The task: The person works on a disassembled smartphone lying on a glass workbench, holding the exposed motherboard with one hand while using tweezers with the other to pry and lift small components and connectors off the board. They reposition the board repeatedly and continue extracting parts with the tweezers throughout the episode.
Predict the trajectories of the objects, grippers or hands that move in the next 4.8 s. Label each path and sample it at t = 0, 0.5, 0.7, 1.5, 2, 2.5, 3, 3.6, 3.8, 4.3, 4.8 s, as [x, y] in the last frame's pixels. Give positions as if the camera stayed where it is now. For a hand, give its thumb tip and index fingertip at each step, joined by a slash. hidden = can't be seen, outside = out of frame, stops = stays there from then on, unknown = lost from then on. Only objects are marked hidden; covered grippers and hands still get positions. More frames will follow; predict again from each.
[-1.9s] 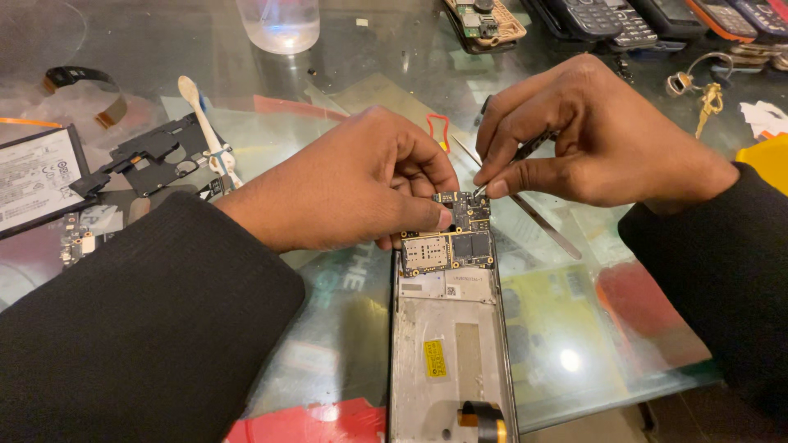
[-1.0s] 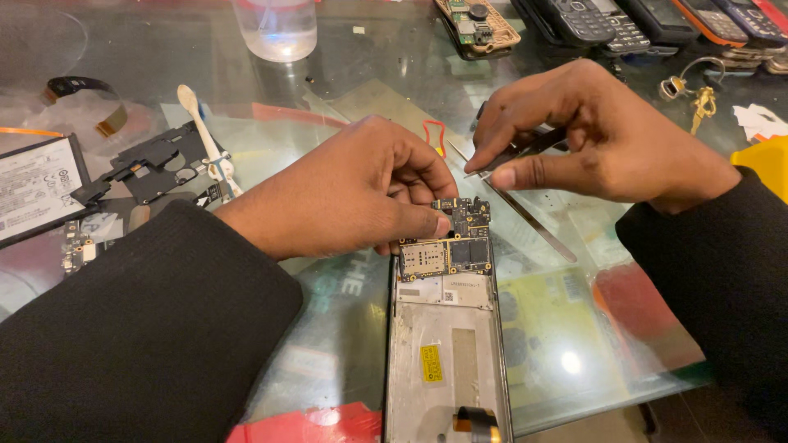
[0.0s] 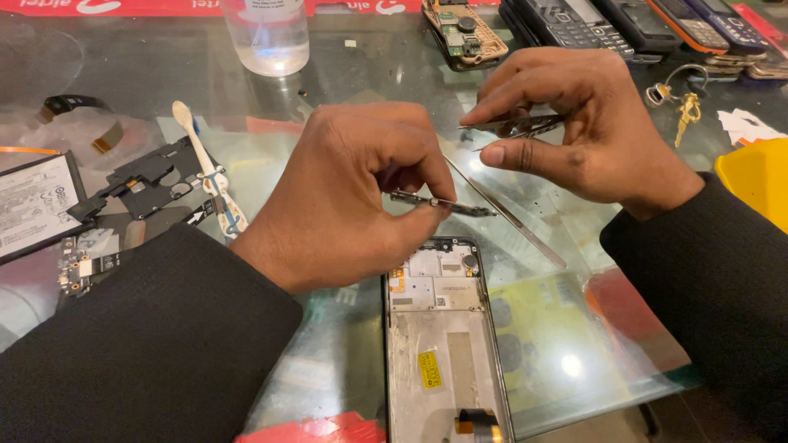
black smartphone motherboard: [438, 203] [470, 172] [484, 161] [432, 170] [429, 182] [431, 184] [437, 187] [441, 184] [435, 184] [439, 196] [458, 203]
metal tweezers with dark grip: [515, 128] [506, 132] [516, 127] [515, 132] [510, 158] [509, 156] [521, 158] [522, 152] [517, 152] [523, 168] [550, 186]
left hand: [437, 203]/[440, 199] [435, 192]/[416, 200] [456, 199]/[438, 200] [431, 184]/[452, 126] [427, 195]/[435, 140] [432, 200]/[439, 144] [439, 200]/[455, 151] [440, 198]/[454, 147] [434, 199]/[447, 149] [438, 207]/[452, 158] [453, 213]/[484, 163]
right hand: [484, 164]/[475, 127] [479, 168]/[467, 134] [487, 160]/[480, 114] [502, 149]/[480, 126] [492, 176]/[482, 166] [486, 172]/[481, 165] [491, 170]/[491, 173] [491, 170]/[486, 162] [484, 169]/[482, 165] [491, 174]/[491, 185] [519, 186]/[510, 199]

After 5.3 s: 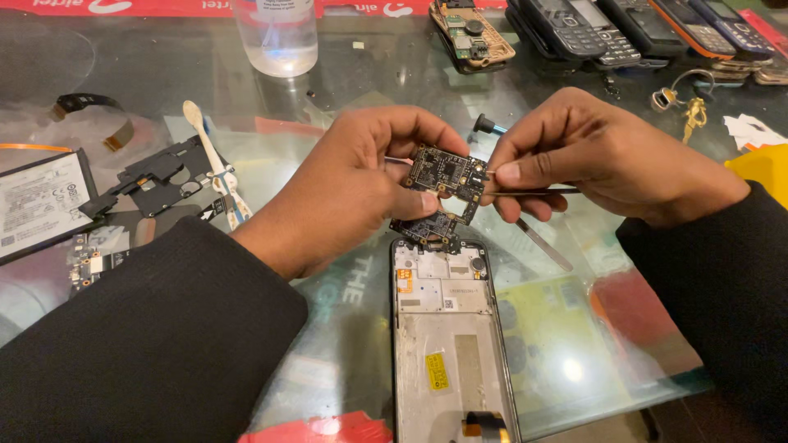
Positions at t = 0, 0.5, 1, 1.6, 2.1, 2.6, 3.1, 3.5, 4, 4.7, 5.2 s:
black smartphone motherboard: [437, 197] [428, 181] [432, 172] [434, 173] [431, 172] [424, 169] [432, 174] [430, 174] [429, 179] [418, 182] [419, 183]
metal tweezers with dark grip: [529, 191] [513, 158] [516, 156] [511, 154] [506, 149] [508, 152] [506, 156] [504, 157] [501, 161] [496, 149] [496, 148]
left hand: [430, 204]/[463, 159] [424, 189]/[457, 147] [441, 184]/[450, 144] [434, 189]/[444, 147] [441, 185]/[447, 145] [434, 181]/[439, 140] [437, 186]/[445, 145] [437, 185]/[445, 145] [431, 193]/[442, 146] [409, 179]/[432, 137] [409, 180]/[432, 140]
right hand: [508, 177]/[495, 200] [492, 187]/[471, 156] [492, 180]/[480, 152] [484, 176]/[479, 153] [482, 166]/[473, 151] [476, 171]/[470, 149] [484, 178]/[486, 157] [479, 179]/[483, 161] [477, 176]/[485, 166] [477, 161]/[481, 138] [477, 152]/[482, 132]

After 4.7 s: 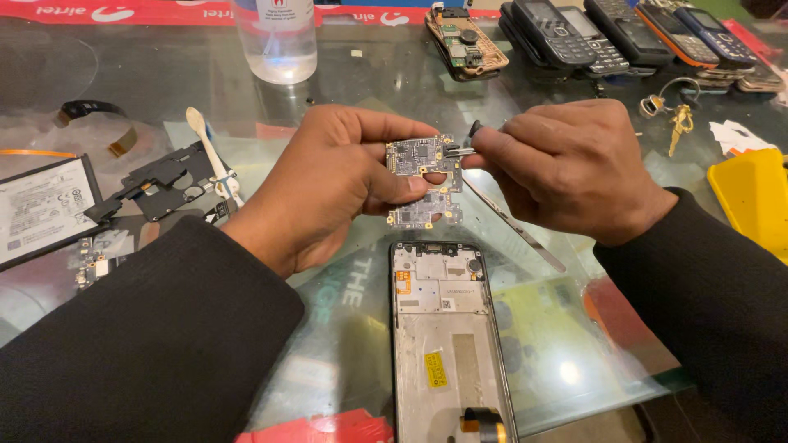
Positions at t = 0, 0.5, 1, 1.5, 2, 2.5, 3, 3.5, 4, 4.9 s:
black smartphone motherboard: [424, 181] [424, 182] [416, 199] [418, 192] [432, 199] [419, 222] [423, 212] [422, 200] [428, 200] [432, 201]
metal tweezers with dark grip: [495, 150] [495, 149] [485, 158] [490, 164] [501, 168] [496, 181] [502, 187] [511, 201] [501, 172] [503, 161]
left hand: [415, 177]/[436, 140] [415, 179]/[436, 142] [405, 190]/[434, 161] [427, 201]/[440, 158] [444, 205]/[455, 171] [414, 202]/[437, 170] [435, 215]/[457, 182] [428, 210]/[455, 174] [437, 205]/[450, 165] [440, 194]/[452, 163]
right hand: [477, 161]/[481, 140] [478, 152]/[483, 134] [469, 160]/[471, 144] [474, 182]/[476, 159] [485, 183]/[483, 162] [475, 190]/[481, 171] [472, 196]/[477, 213] [480, 188]/[507, 230] [491, 172]/[475, 190] [483, 165]/[482, 149]

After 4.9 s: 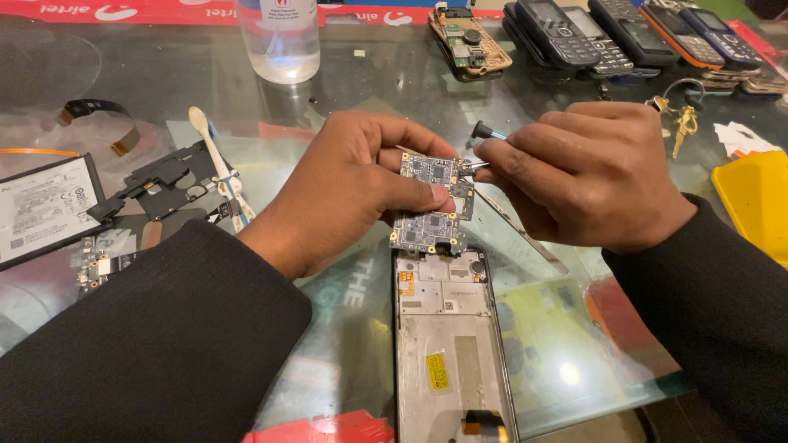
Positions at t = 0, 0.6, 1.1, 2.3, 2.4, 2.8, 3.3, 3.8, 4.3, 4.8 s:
black smartphone motherboard: [432, 203] [418, 197] [421, 218] [430, 249] [430, 249] [432, 244] [422, 249] [424, 253] [418, 260] [417, 255]
metal tweezers with dark grip: [507, 161] [499, 156] [499, 164] [492, 189] [492, 190] [492, 189] [485, 199] [486, 199] [481, 207] [479, 201]
left hand: [441, 196]/[453, 164] [421, 182]/[440, 154] [428, 201]/[423, 170] [427, 218]/[423, 184] [428, 219]/[425, 185] [429, 214]/[427, 185] [422, 226]/[436, 206] [425, 235]/[440, 213] [420, 243]/[444, 225] [420, 234]/[436, 219]
right hand: [486, 166]/[485, 149] [482, 165]/[482, 130] [478, 174]/[475, 133] [476, 200]/[461, 171] [473, 200]/[460, 176] [484, 198]/[459, 176] [491, 214]/[463, 187] [481, 221]/[471, 200] [459, 234]/[465, 218] [474, 220]/[458, 195]

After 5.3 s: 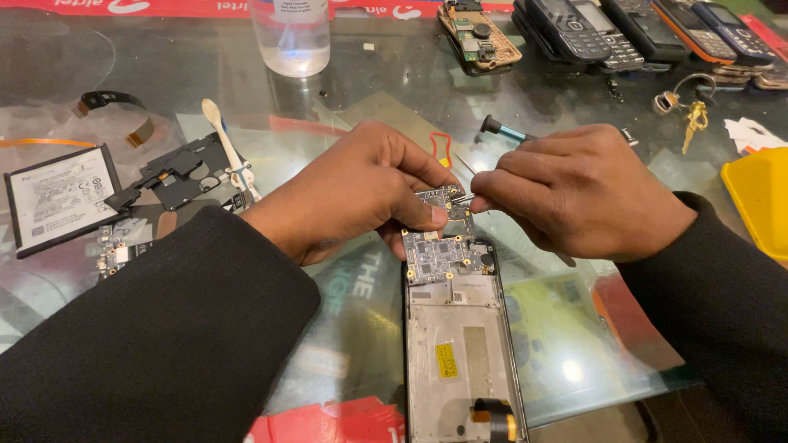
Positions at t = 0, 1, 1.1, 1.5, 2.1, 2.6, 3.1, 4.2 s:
black smartphone motherboard: [437, 233] [440, 227] [440, 226] [439, 214] [434, 209] [437, 212] [441, 213] [444, 208]
metal tweezers with dark grip: [499, 191] [513, 189] [520, 187] [517, 181] [504, 176] [496, 169] [502, 163] [523, 158]
left hand: [442, 217]/[458, 199] [449, 221]/[473, 196] [448, 219]/[472, 194] [448, 206]/[472, 183] [439, 196]/[458, 172] [437, 190]/[456, 171] [438, 190]/[463, 172] [449, 203]/[472, 170]
right hand: [505, 207]/[489, 191] [495, 187]/[518, 230] [498, 187]/[512, 227] [501, 202]/[485, 192] [488, 189]/[485, 163] [475, 185]/[475, 158] [473, 172]/[489, 152] [512, 161]/[507, 152]

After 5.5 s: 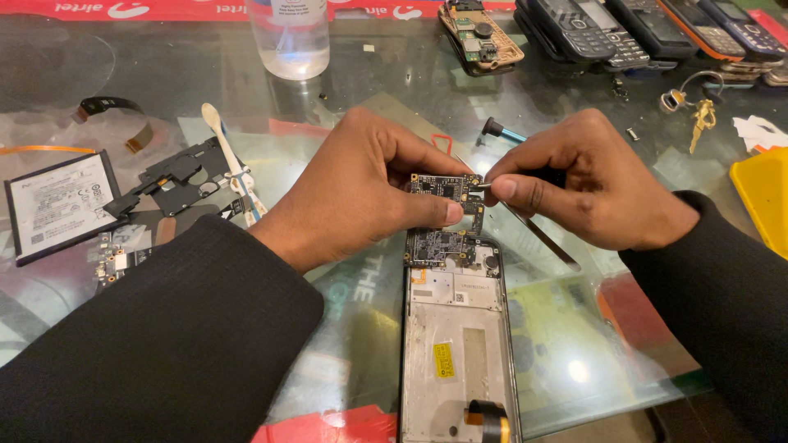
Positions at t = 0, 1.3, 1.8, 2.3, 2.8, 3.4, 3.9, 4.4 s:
black smartphone motherboard: [443, 220] [444, 225] [435, 225] [459, 170] [470, 154] [420, 134] [438, 148] [437, 155]
metal tweezers with dark grip: [527, 180] [524, 177] [514, 177] [537, 145] [545, 133] [524, 165] [518, 175] [507, 177]
left hand: [457, 218]/[474, 180] [453, 198]/[471, 175] [449, 196]/[458, 174] [465, 196]/[470, 170] [427, 155]/[472, 144] [416, 173]/[439, 112] [434, 181]/[454, 123] [427, 184]/[451, 130]
right hand: [496, 192]/[493, 195] [489, 187]/[495, 169] [491, 187]/[500, 174] [509, 159]/[505, 139] [516, 141]/[515, 122] [493, 189]/[489, 151] [488, 194]/[482, 164] [488, 189]/[484, 178]

